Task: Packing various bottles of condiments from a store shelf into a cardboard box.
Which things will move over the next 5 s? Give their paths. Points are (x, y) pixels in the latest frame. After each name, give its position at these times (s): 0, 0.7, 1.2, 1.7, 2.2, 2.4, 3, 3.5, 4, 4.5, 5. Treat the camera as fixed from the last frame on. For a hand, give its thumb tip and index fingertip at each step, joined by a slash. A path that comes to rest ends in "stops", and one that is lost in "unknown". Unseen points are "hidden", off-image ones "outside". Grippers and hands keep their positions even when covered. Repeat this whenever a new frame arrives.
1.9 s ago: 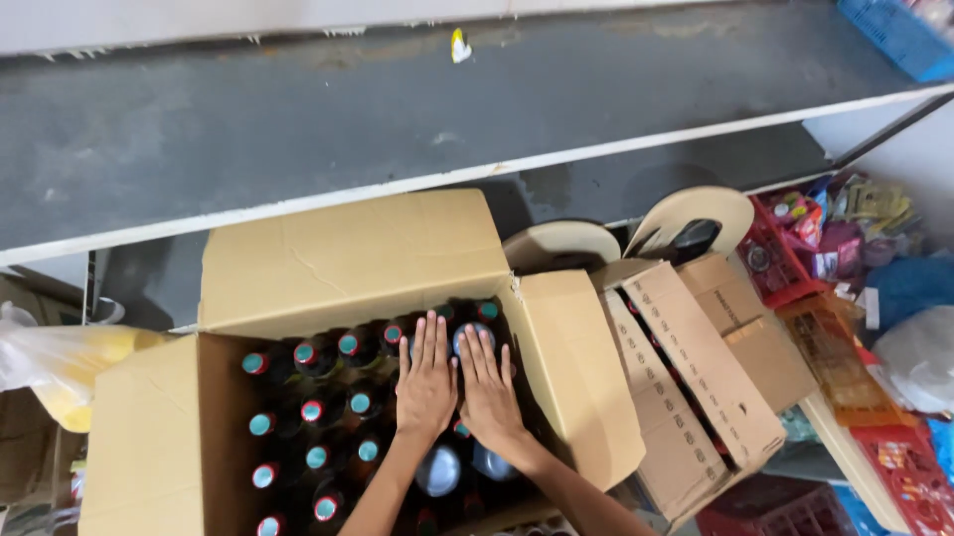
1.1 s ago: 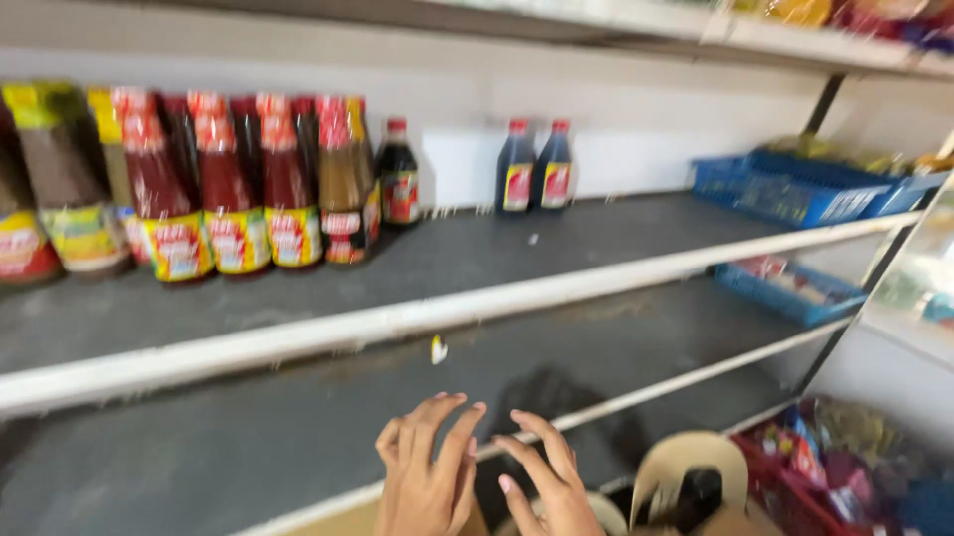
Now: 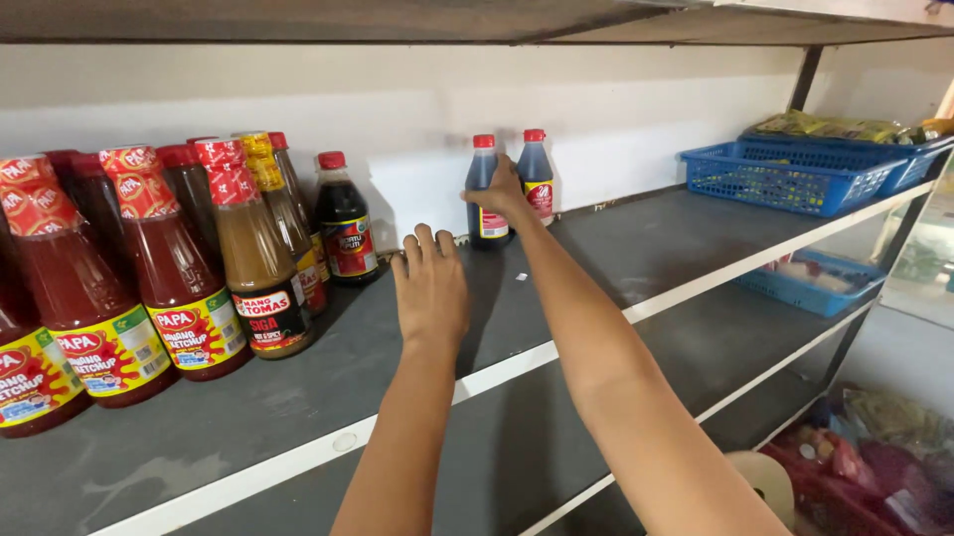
dark soy sauce bottle with red cap and red-yellow label: (486, 195) (431, 231) (405, 229) (414, 229) (432, 227) (435, 234) (313, 488) outside outside outside outside
dark soy sauce bottle with red cap and red-yellow label: (535, 182) (535, 182) (531, 187) (515, 209) (515, 212) (519, 219) (580, 277) (652, 512) outside outside outside
left hand: (448, 279)/(436, 240) (477, 268)/(406, 199) (461, 283)/(454, 201) (462, 285)/(452, 204) (473, 282)/(395, 240) (479, 291)/(411, 264) unknown
right hand: (464, 192)/(502, 156) (495, 212)/(487, 200) (510, 179)/(554, 166) (499, 205)/(512, 198) (506, 270)/(505, 234) (508, 281)/(506, 251) (623, 280)/(582, 279) outside outside outside outside

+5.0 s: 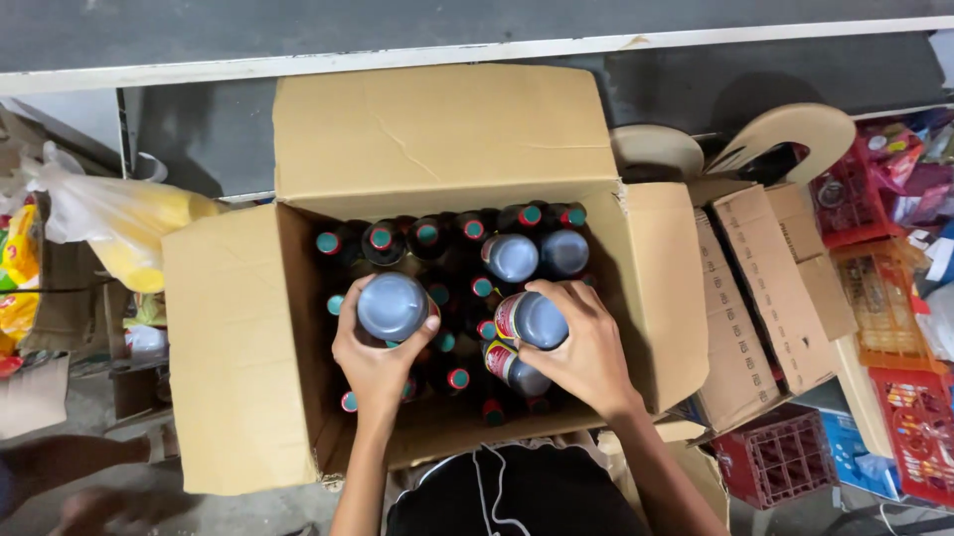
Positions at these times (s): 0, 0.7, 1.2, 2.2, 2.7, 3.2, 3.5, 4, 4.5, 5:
dark soy sauce bottle with red cap and red-yellow label: (394, 308) (412, 264) (408, 272) (423, 267) stops
dark soy sauce bottle with red cap and red-yellow label: (532, 320) (477, 317) (477, 319) (463, 260) (462, 251) (466, 262) stops
left hand: (432, 318)/(381, 282) (449, 283)/(405, 233) (438, 289)/(400, 242) (438, 293)/(421, 226) (444, 281)/(430, 215) (462, 319)/(462, 268) (475, 368)/(501, 328) (470, 349)/(487, 332) (453, 387)/(462, 374) (473, 407)/(490, 395)
right hand: (524, 346)/(532, 287) (474, 345)/(469, 290) (478, 347)/(464, 296) (464, 284)/(447, 239) (454, 280)/(446, 215) (485, 329)/(487, 283) (518, 405)/(509, 351) (519, 400)/(506, 349) stops

